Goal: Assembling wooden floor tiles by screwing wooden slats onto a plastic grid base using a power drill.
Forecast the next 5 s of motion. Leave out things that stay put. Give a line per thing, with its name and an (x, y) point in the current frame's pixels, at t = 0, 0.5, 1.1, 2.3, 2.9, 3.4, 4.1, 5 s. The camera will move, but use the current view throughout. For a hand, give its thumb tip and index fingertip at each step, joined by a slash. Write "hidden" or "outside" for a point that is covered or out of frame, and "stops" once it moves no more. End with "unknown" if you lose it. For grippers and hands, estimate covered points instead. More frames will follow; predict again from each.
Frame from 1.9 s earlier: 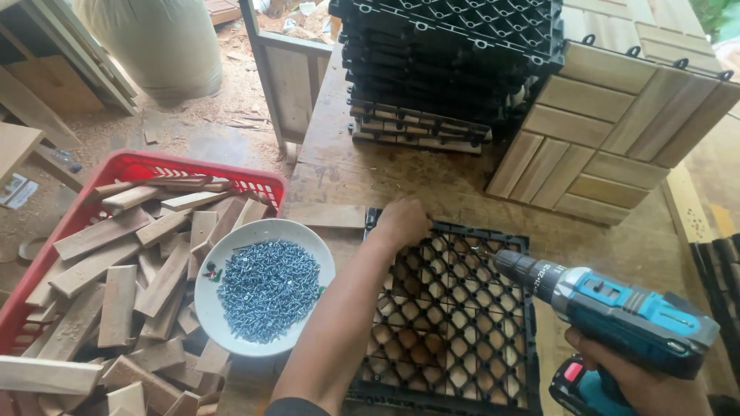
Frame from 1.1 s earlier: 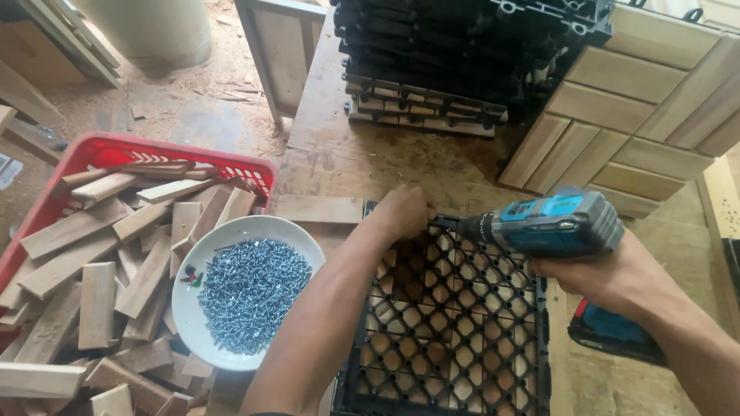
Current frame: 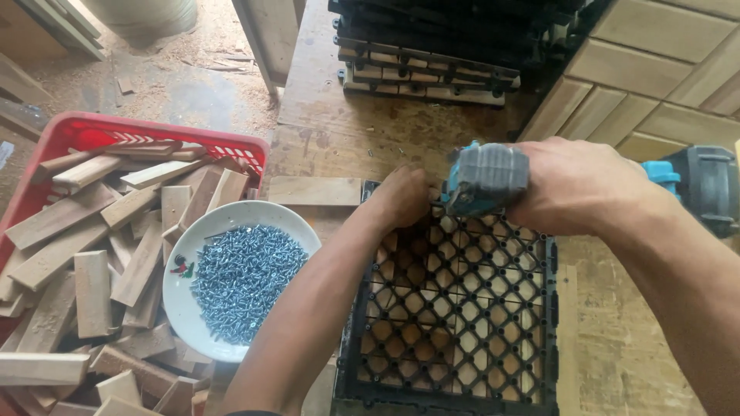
blue cordless drill: (497, 183) (516, 180) (647, 270) (620, 351) (623, 340) (558, 215) (489, 188) (626, 269)
small metal screw: hidden hidden hidden (449, 262) (458, 270) (437, 225) hidden hidden
left hand: (419, 190)/(431, 201) (414, 185)/(427, 196) (330, 207)/(318, 196) (433, 258)/(443, 262) (441, 256)/(456, 267) (461, 265)/(403, 200) (459, 265)/(403, 204) (246, 266)/(245, 256)
right hand: (514, 204)/(498, 177) (521, 222)/(518, 187) (584, 290)/(605, 304) (558, 357)/(562, 355) (582, 367)/(606, 301) (536, 258)/(559, 266) (503, 240)/(497, 193) (569, 298)/(586, 267)

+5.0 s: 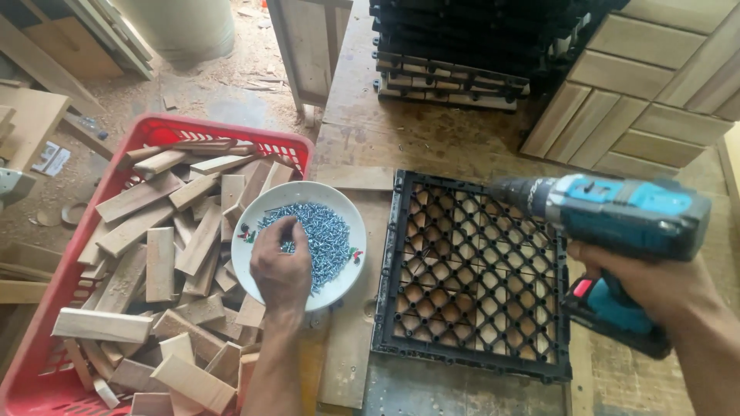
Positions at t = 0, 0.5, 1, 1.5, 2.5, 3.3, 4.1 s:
blue cordless drill: (619, 222) (581, 290) (589, 286) (565, 180) (501, 147) (669, 267) (662, 336)
small metal screw: hidden (444, 219) (452, 225) (443, 184) hidden hidden hidden
left hand: (301, 226)/(301, 219) (429, 215)/(435, 220) (442, 219)/(449, 223) (459, 211)/(422, 171) (473, 228)/(421, 176) (310, 236)/(309, 232) (503, 245)/(507, 251)
right hand: (573, 248)/(587, 225) (529, 302)/(544, 291) (556, 306)/(566, 246) (542, 219)/(557, 231) (494, 197)/(511, 180) (644, 263)/(626, 263) (628, 346)/(629, 344)

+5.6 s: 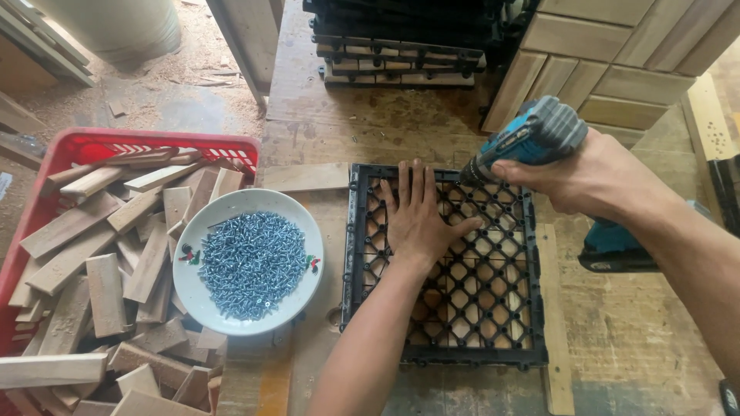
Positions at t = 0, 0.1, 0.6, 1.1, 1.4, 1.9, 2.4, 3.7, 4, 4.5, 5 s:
blue cordless drill: (534, 139) (533, 130) (529, 123) (600, 136) (695, 238) (682, 329) (693, 342) (623, 171) (611, 175) (604, 196) (707, 223)
left hand: (484, 220)/(428, 163) (484, 221)/(428, 162) (481, 222)/(426, 164) (284, 260)/(262, 250) (274, 261)/(269, 256) (385, 236)/(378, 217) (513, 229)/(514, 234) (532, 237)/(486, 166) (533, 235)/(485, 166) (509, 229)/(484, 186) (291, 237)/(286, 232)
right hand: (495, 167)/(529, 178) (490, 159)/(522, 168) (489, 154)/(521, 164) (551, 169)/(565, 170) (642, 244)/(646, 249) (635, 324)/(647, 364) (638, 328)/(642, 366) (585, 205)/(602, 186) (580, 208)/(596, 175) (581, 224)/(591, 193) (654, 236)/(705, 204)

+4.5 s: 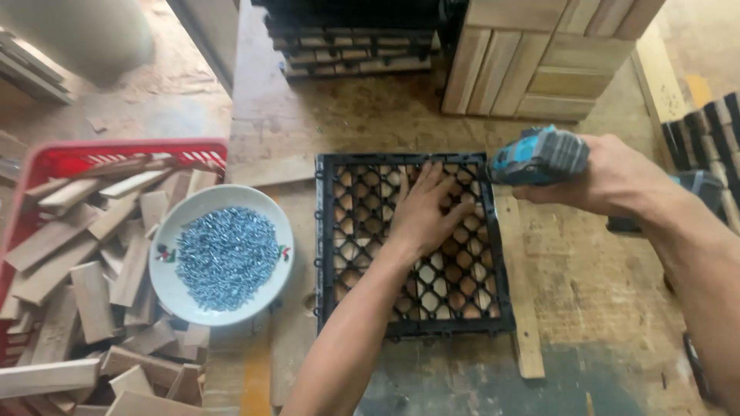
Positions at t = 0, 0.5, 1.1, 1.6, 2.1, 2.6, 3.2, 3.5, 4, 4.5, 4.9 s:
blue cordless drill: (541, 159) (632, 174) (613, 285) (622, 302) (627, 315) (612, 324) (594, 193) (567, 156) (546, 163) (630, 288) (619, 302)
small metal screw: hidden hidden (459, 217) (472, 223) (476, 229) (481, 224) (485, 194) hidden hidden hidden hidden
small metal screw: hidden hidden hidden hidden hidden hidden hidden hidden hidden (485, 217) (495, 230)
left hand: (467, 202)/(443, 164) (261, 229)/(257, 225) (447, 217)/(446, 210) (461, 220)/(472, 220) (466, 222)/(477, 223) (472, 221)/(482, 223) (466, 231)/(468, 229) (463, 228)/(467, 224) (457, 222)/(460, 220) (470, 205)/(475, 213) (488, 215)/(494, 230)
right hand: (521, 188)/(533, 159) (586, 192)/(631, 157) (563, 290)/(580, 322) (575, 308)/(585, 333) (578, 332)/(582, 311) (583, 348)/(591, 281) (550, 214)/(576, 231) (540, 186)/(557, 189) (530, 202)/(533, 171) (578, 291)/(596, 325) (585, 322)/(595, 285)

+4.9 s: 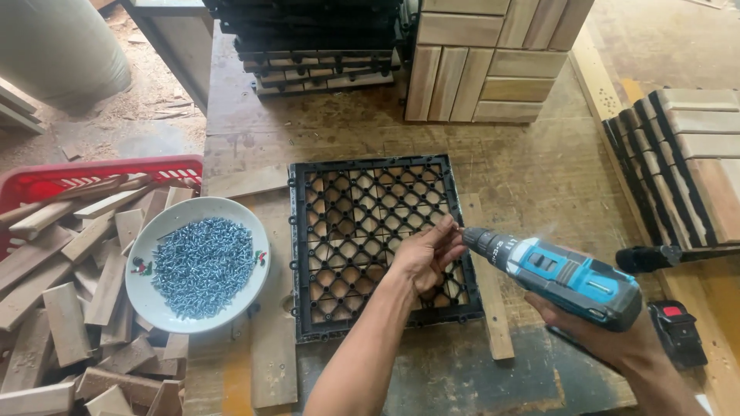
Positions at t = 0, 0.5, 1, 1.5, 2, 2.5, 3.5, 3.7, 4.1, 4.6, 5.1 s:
blue cordless drill: (567, 282) (540, 207) (516, 174) (522, 226) (583, 317) (579, 296) (561, 240) (572, 246) (563, 244) (536, 231) (533, 217)
small metal screw: (457, 228) (444, 213) hidden hidden hidden hidden hidden hidden hidden hidden hidden
small metal screw: hidden hidden hidden hidden (447, 249) (456, 243) (455, 239) (459, 238) hidden hidden hidden
left hand: (449, 214)/(457, 228) (389, 220)/(388, 214) (263, 242)/(247, 234) (212, 267)/(206, 264) (433, 243)/(439, 241) (447, 244)/(447, 250) (400, 253)/(392, 235) (458, 242)/(453, 228) (462, 239)/(454, 234) (459, 240)/(454, 233) (458, 247)/(451, 222)
right hand: (539, 303)/(546, 270) (510, 229)/(531, 237) (491, 207)/(501, 201) (507, 256)/(523, 224) (535, 321)/(554, 352) (550, 328)/(578, 282) (528, 263)/(547, 264) (535, 265)/(553, 268) (528, 263)/(547, 265) (510, 259)/(520, 238) (506, 243)/(523, 242)

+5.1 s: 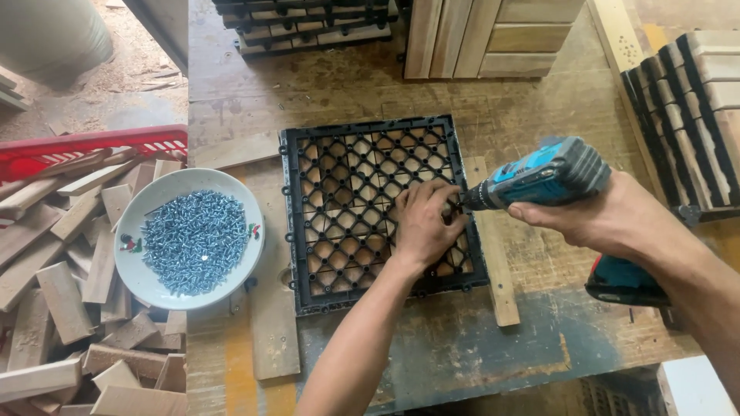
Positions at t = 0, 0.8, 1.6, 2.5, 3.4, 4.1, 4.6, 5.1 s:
blue cordless drill: (548, 179) (518, 198) (586, 239) (544, 247) (437, 105) (435, 106) (525, 224) (546, 249)
small metal screw: hidden hidden hidden hidden hidden hidden (378, 187) (412, 202)
left hand: (464, 215)/(456, 189) (217, 268)/(205, 261) (269, 232)/(263, 218) (391, 197)/(408, 202) (203, 258)/(184, 245) (228, 244)/(225, 233) (362, 188)/(377, 192) (399, 195)/(410, 203)
right hand: (518, 209)/(535, 207) (511, 236)/(508, 198) (539, 267)/(548, 248) (512, 272)/(517, 212) (441, 154)/(436, 140) (440, 157)/(444, 142) (479, 248)/(500, 254) (507, 271)/(520, 234)

